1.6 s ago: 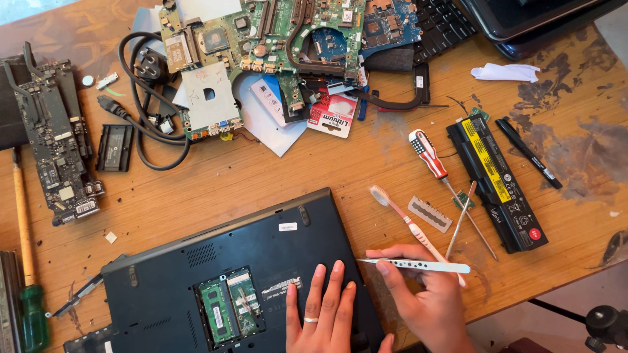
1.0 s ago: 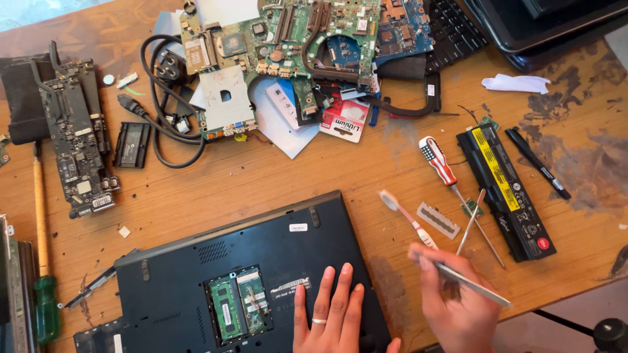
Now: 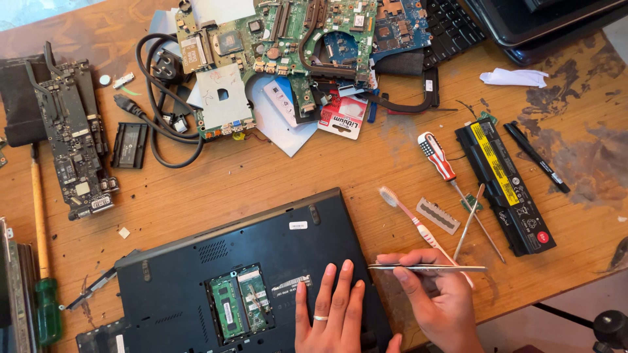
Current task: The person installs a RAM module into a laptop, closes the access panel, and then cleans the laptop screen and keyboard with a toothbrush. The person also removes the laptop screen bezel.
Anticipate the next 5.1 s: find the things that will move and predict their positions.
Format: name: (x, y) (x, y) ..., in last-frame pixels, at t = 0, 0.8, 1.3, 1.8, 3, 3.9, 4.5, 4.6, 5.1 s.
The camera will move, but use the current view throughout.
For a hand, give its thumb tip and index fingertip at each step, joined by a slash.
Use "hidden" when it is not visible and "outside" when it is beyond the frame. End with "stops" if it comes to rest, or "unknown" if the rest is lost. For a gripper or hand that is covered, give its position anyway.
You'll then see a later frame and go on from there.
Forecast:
perforated metal tweezers: (429, 268) (412, 317) (414, 317) (435, 308) (429, 271) (425, 264) (410, 235) stops
left hand: (395, 331)/(353, 282) (389, 326)/(352, 283) (364, 303)/(352, 283) (391, 330)/(350, 284) (387, 320)/(351, 287) (388, 319)/(352, 286) (385, 317)/(351, 283) (381, 313)/(352, 281) (389, 323)/(352, 284)
right hand: (400, 270)/(402, 262) (382, 290)/(385, 282) (382, 286)/(389, 278) (404, 281)/(406, 273) (398, 271)/(398, 259) (394, 263)/(392, 255) (389, 245)/(390, 236) (390, 243)/(390, 236) (390, 272)/(394, 266)

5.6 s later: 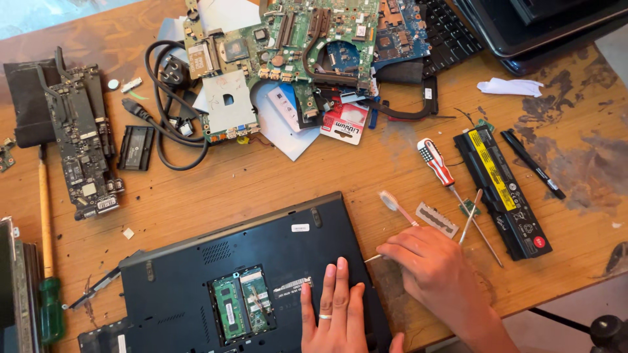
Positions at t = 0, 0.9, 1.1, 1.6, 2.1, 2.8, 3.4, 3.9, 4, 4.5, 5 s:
perforated metal tweezers: (379, 256) (374, 258) (381, 255) (376, 261) (375, 259) (375, 261) (419, 268) (378, 268) (378, 269) (397, 286) (397, 288)
left hand: (397, 326)/(354, 284) (397, 326)/(354, 285) (398, 327)/(355, 285) (396, 327)/(354, 284) (396, 325)/(354, 283) (398, 326)/(356, 283) (397, 326)/(354, 282) (396, 326)/(353, 282) (397, 326)/(354, 282) (366, 302)/(356, 280) (362, 298)/(356, 280)
right hand: (403, 262)/(384, 247) (395, 260)/(382, 251) (392, 259)/(387, 244) (389, 269)/(383, 254) (389, 266)/(385, 253) (390, 267)/(385, 256) (396, 262)/(398, 249) (397, 274)/(387, 262) (398, 274)/(387, 262) (382, 278)/(384, 269) (381, 279)/(383, 271)

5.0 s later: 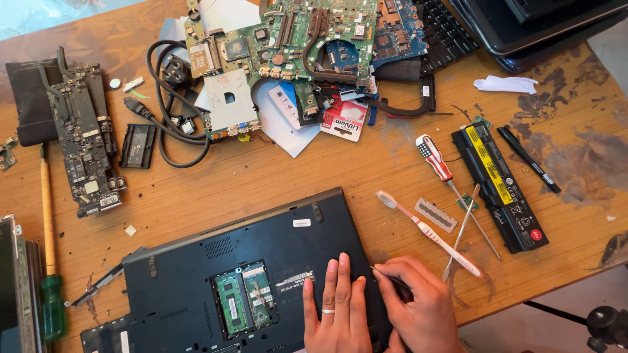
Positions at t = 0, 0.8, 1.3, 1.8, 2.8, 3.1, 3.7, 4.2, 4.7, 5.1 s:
black ThinkPad laptop: (257, 287) (257, 287) (257, 287) (257, 287) (257, 287) (257, 287) (257, 300) (262, 303) (258, 311) (247, 322)
perforated metal tweezers: (395, 282) (396, 277) (397, 281) (400, 286) (412, 280) (411, 278) (409, 273) stops
left hand: (361, 294)/(355, 276) (376, 306)/(353, 278) (358, 292)/(353, 275) (380, 313)/(354, 275) (386, 319)/(350, 276) (389, 331)/(346, 284) outside outside outside/(137, 349) outside
right hand: (380, 275)/(382, 267) (379, 276)/(383, 269) (380, 276)/(383, 269) (382, 275)/(386, 274) (398, 277)/(402, 265) (373, 270)/(381, 242) (355, 276)/(360, 246) (360, 273)/(369, 236) (335, 272)/(358, 219) (372, 306)/(373, 227)

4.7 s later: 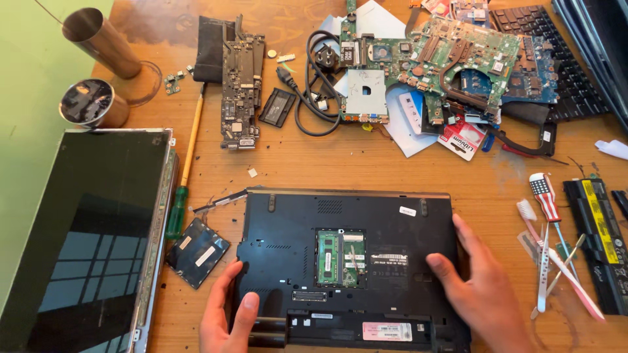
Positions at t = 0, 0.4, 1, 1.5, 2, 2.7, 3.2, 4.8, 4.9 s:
black ThinkPad laptop: (349, 269) (355, 266) (374, 260) (386, 268) (390, 280) (385, 287) (380, 285) (365, 297) (364, 299)
left hand: (258, 296)/(240, 265) (230, 308)/(231, 275) outside/(192, 292) outside/(295, 350) (399, 337)/(368, 284) (398, 336)/(363, 291) (413, 345)/(363, 300) unknown
right hand: (432, 256)/(459, 219) (489, 281)/(487, 224) (563, 284)/(546, 242) (573, 303)/(587, 261) (575, 280)/(554, 263) (569, 300)/(567, 271) (603, 299)/(550, 266) outside/(581, 231) outside/(577, 234)

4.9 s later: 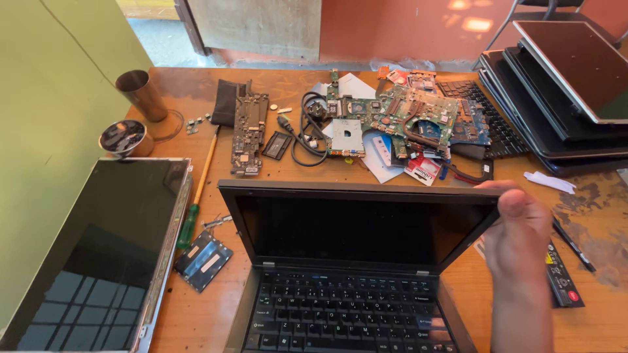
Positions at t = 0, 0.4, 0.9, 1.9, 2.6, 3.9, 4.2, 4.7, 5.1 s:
black ThinkPad laptop: (348, 267) (347, 268) (350, 232) (351, 222) (349, 212) (352, 206) stops
pink and white toothbrush: (526, 281) (526, 281) (526, 281) (526, 281) (526, 281) (505, 249) (517, 248) (502, 174) (484, 178)
right hand: (518, 199)/(482, 195) (535, 208)/(497, 203) (494, 123)/(459, 131) (478, 123)/(460, 127) (448, 152)/(443, 160) (509, 252)/(514, 250) (538, 260)/(538, 264) (517, 168)/(511, 181) (492, 168)/(489, 171)

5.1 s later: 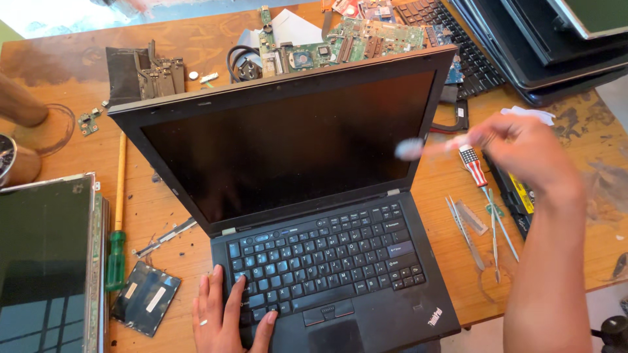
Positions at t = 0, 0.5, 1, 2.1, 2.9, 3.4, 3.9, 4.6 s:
pink and white toothbrush: (459, 142) (491, 79) (467, 94) (429, 177) (403, 190) (385, 198) (393, 131) (341, 178)
left hand: (270, 315)/(238, 282) (269, 315)/(236, 282) (268, 314)/(236, 281) (273, 309)/(244, 283) (262, 300)/(247, 280) (269, 305)/(245, 282) (266, 307)/(242, 284) (258, 296)/(250, 280)
right hand: (470, 133)/(467, 137) (503, 86)/(495, 98) (478, 103)/(473, 110) (454, 161)/(452, 158) (432, 178)/(430, 173) (422, 193)/(410, 189) (411, 161)/(407, 156) (379, 181)/(371, 181)

